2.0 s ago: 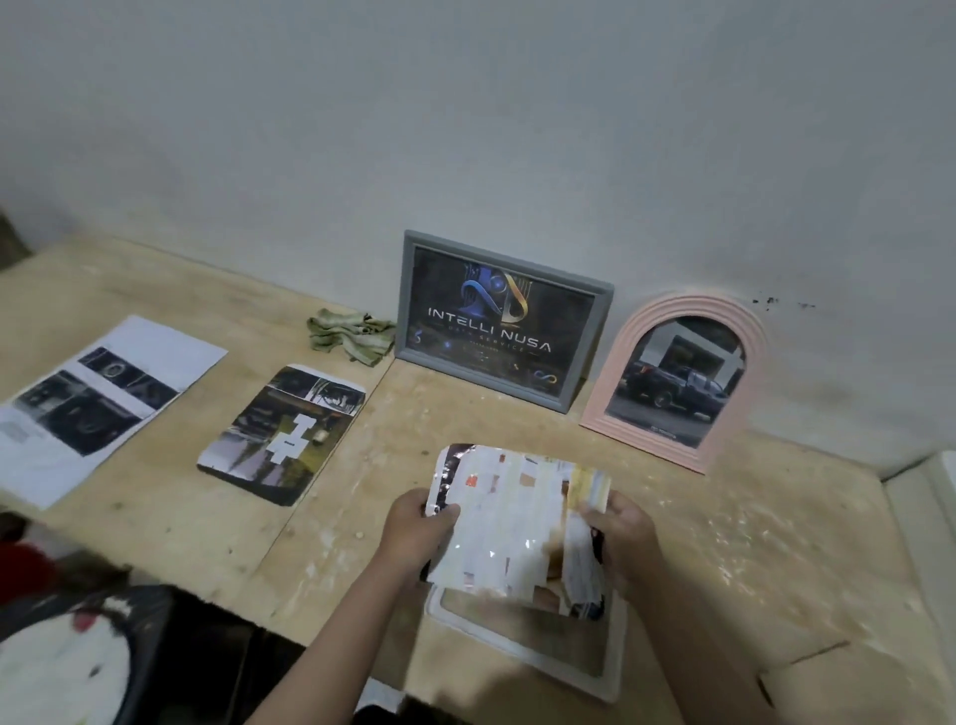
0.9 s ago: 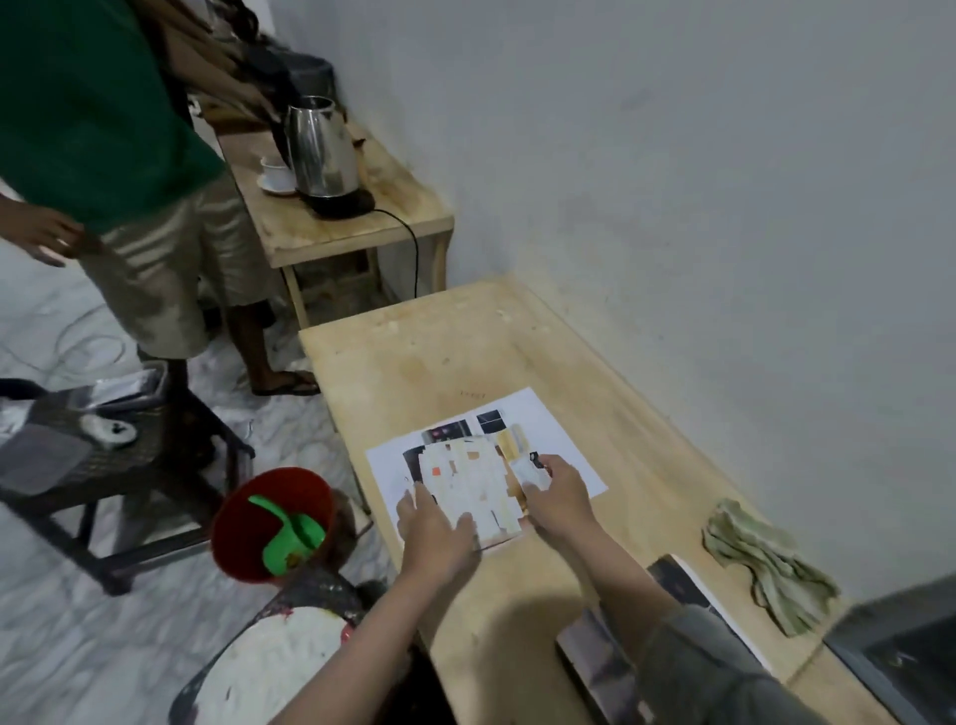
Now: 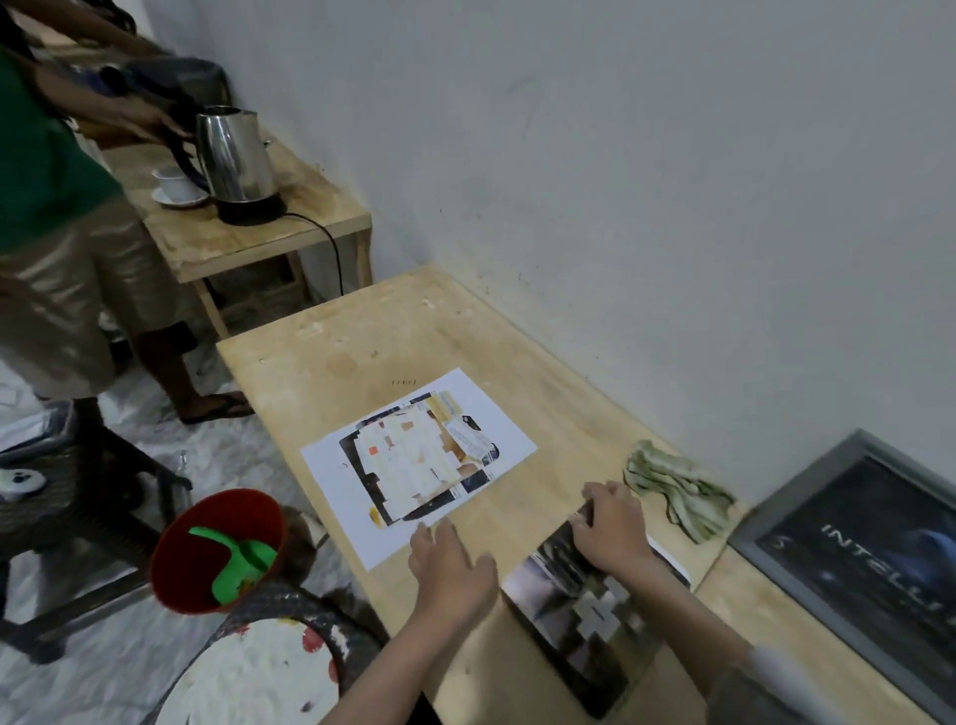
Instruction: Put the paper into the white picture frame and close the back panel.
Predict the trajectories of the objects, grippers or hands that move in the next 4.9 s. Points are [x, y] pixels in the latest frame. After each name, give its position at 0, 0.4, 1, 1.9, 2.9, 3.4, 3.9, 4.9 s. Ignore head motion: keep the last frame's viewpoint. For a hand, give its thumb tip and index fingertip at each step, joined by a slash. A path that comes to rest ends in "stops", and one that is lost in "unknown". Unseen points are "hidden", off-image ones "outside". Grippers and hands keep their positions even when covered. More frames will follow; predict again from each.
car brochure paper: [595, 613] [594, 602] [599, 599] outside outside outside outside outside
left hand: [487, 548]/[450, 523] [570, 630]/[531, 628] [561, 643]/[554, 621] outside outside outside outside outside
right hand: [572, 515]/[584, 492] [628, 576]/[654, 559] [633, 581]/[660, 554] outside outside outside unknown

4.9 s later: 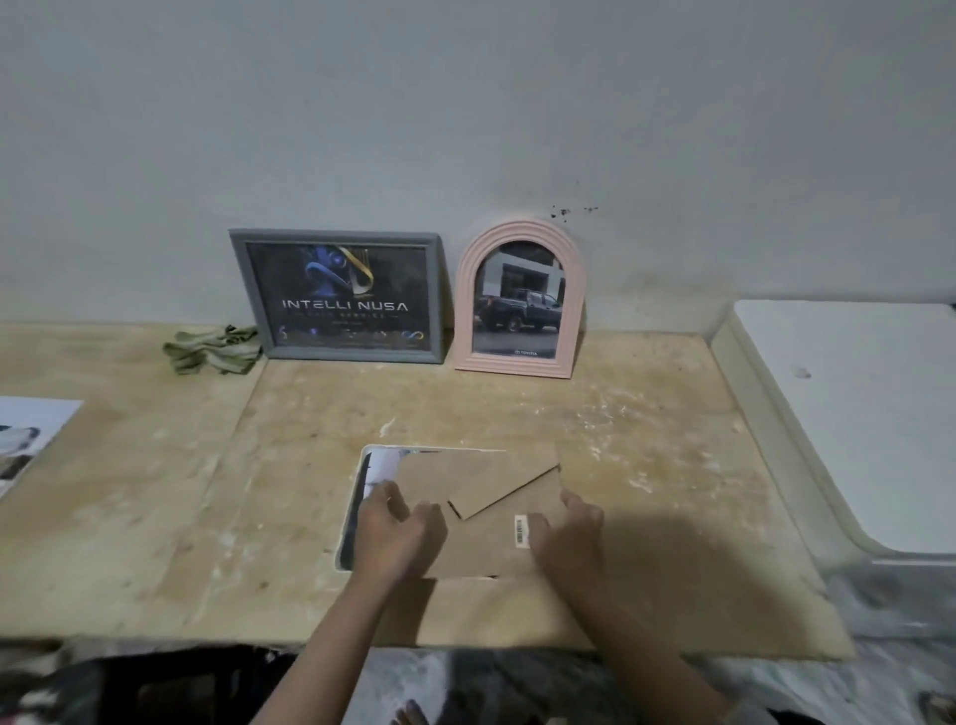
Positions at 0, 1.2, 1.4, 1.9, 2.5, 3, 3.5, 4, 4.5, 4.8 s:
car brochure paper: [367, 481] hidden hidden hidden hidden hidden hidden hidden hidden [251, 394]
white picture frame: [353, 508] [353, 508] [353, 508] [353, 508] [353, 508] [353, 508] [356, 517] [256, 444] [180, 364] [139, 383]
brown back panel with stand: [478, 511] [444, 507] [446, 505] [447, 503] [445, 509] [444, 507] [435, 504] [388, 428] hidden hidden
left hand: [426, 502]/[411, 507] [390, 530]/[358, 468] [387, 535]/[359, 463] [389, 540]/[364, 460] [348, 558]/[374, 450] [360, 516]/[371, 443] [346, 500]/[337, 509] [291, 426]/[275, 434] [206, 391]/[232, 421] [190, 445]/[201, 447]
right hand: [537, 515]/[565, 495] [468, 556]/[495, 510] [477, 561]/[497, 510] [477, 566]/[518, 485] [490, 546]/[499, 463] [488, 547]/[496, 451] [464, 502]/[496, 470] [400, 482]/[414, 430] [376, 383]/[368, 387] [320, 377]/[310, 403]

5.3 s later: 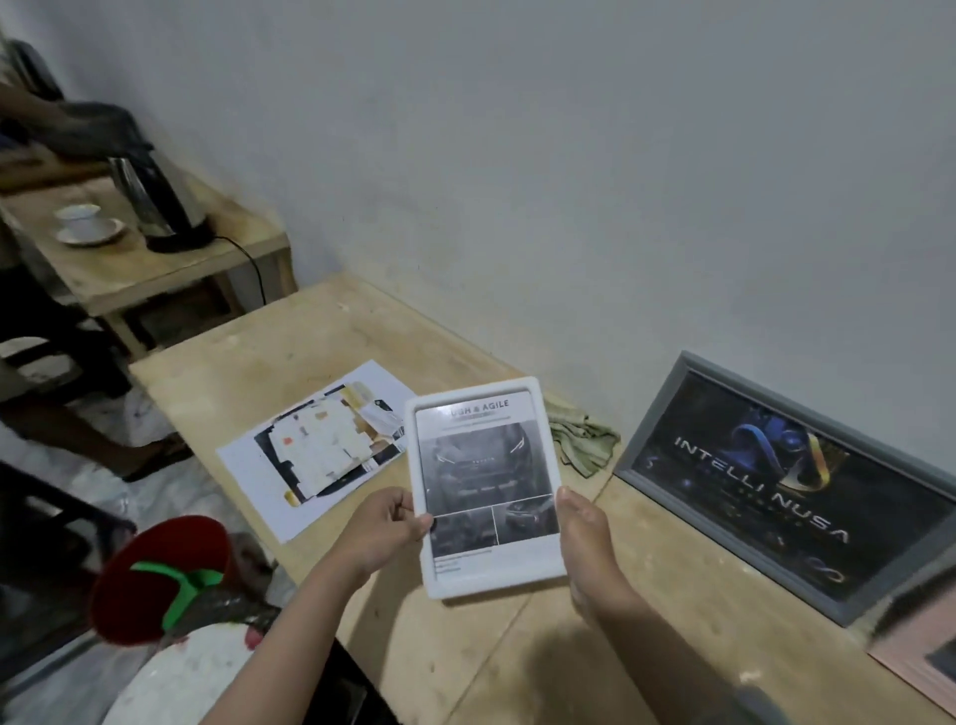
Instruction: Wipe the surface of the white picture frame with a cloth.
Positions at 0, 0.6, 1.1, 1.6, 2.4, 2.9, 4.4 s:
car brochure paper: [484, 487] [460, 408] [445, 397] [465, 386] [494, 369] [482, 351] [492, 351]
white picture frame: [485, 489] [460, 409] [447, 399] [466, 388] [494, 370] [483, 353] [492, 353]
green cloth: [583, 442] [583, 442] [549, 419] [490, 333] [505, 441] [522, 353] [455, 438]
left hand: [427, 522]/[412, 525] [404, 426]/[397, 433] [391, 409]/[395, 408] [410, 387]/[417, 385] [428, 367]/[434, 366] [417, 346]/[423, 346] [412, 346]/[422, 348]
right hand: [557, 486]/[531, 505] [528, 421]/[507, 423] [570, 436]/[556, 427] [530, 362]/[512, 331] [519, 436]/[521, 442] [558, 383]/[544, 353] [476, 429]/[460, 427]

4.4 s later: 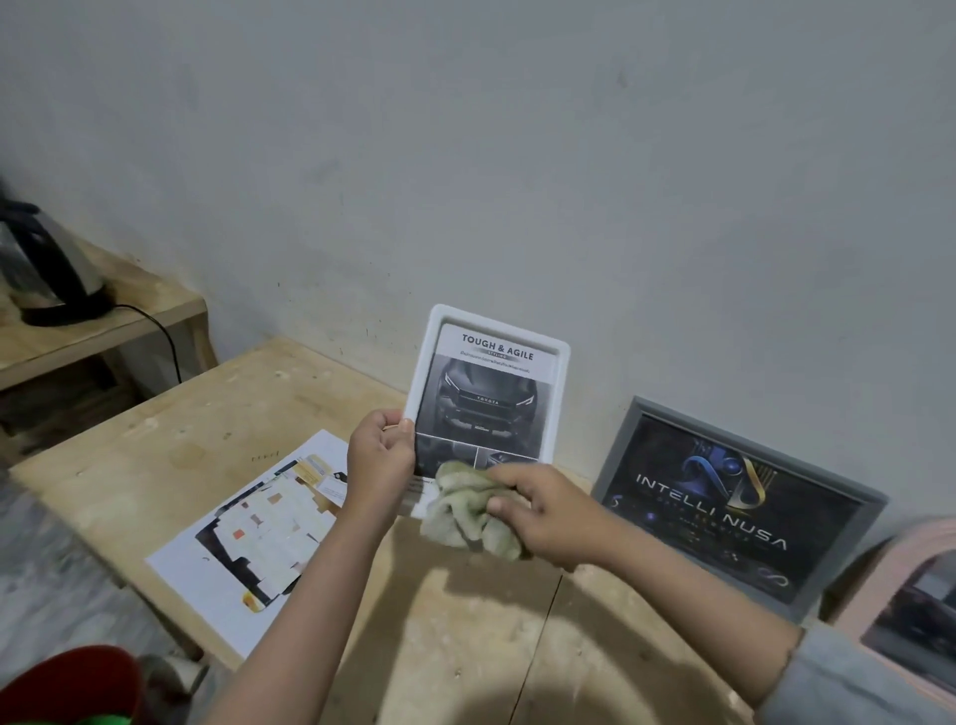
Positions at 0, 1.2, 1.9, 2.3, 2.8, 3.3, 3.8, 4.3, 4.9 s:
car brochure paper: [484, 417] [500, 420] [513, 411] [514, 417] [494, 404] [527, 441] [494, 415] [488, 395] [529, 420]
white picture frame: [484, 419] [498, 424] [511, 414] [514, 420] [494, 406] [527, 444] [494, 416] [488, 396] [529, 421]
green cloth: [469, 510] [469, 482] [458, 472] [472, 516] [557, 512] [505, 335] [555, 351] [546, 447] [557, 344]
left hand: [404, 419]/[414, 420] [427, 416]/[432, 430] [438, 409]/[445, 416] [442, 416]/[453, 423] [424, 400]/[426, 403] [462, 401]/[460, 417] [421, 402]/[429, 412] [420, 394]/[435, 404] [475, 406]/[474, 415]
right hand: [487, 497]/[468, 498] [494, 471]/[465, 458] [493, 490]/[452, 444] [513, 506]/[460, 493] [596, 510]/[546, 505] [530, 327]/[496, 314] [613, 364]/[557, 332] [591, 479]/[548, 430] [596, 385]/[572, 321]

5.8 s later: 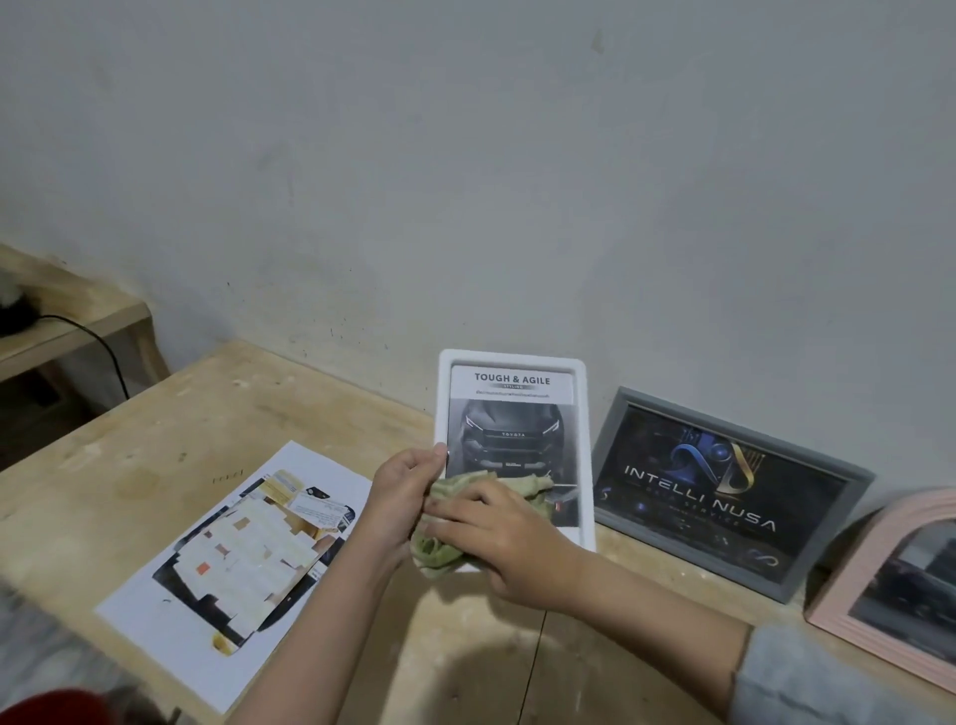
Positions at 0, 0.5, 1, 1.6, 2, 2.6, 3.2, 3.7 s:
car brochure paper: [512, 453] [448, 438] [388, 430] [401, 431] [534, 453] outside outside outside
white picture frame: [514, 456] [449, 440] [388, 431] [401, 433] [534, 455] outside outside outside
green cloth: [453, 523] [503, 561] [500, 474] [491, 453] [531, 464] [614, 489] hidden hidden
left hand: [446, 449]/[436, 470] [375, 418]/[382, 429] [310, 429]/[322, 438] [328, 431]/[336, 439] [461, 431]/[469, 435] [877, 583]/[880, 551] outside outside
right hand: [469, 537]/[424, 518] [501, 571]/[488, 575] [529, 478]/[499, 464] [498, 458]/[501, 439] [602, 471]/[588, 457] outside outside outside

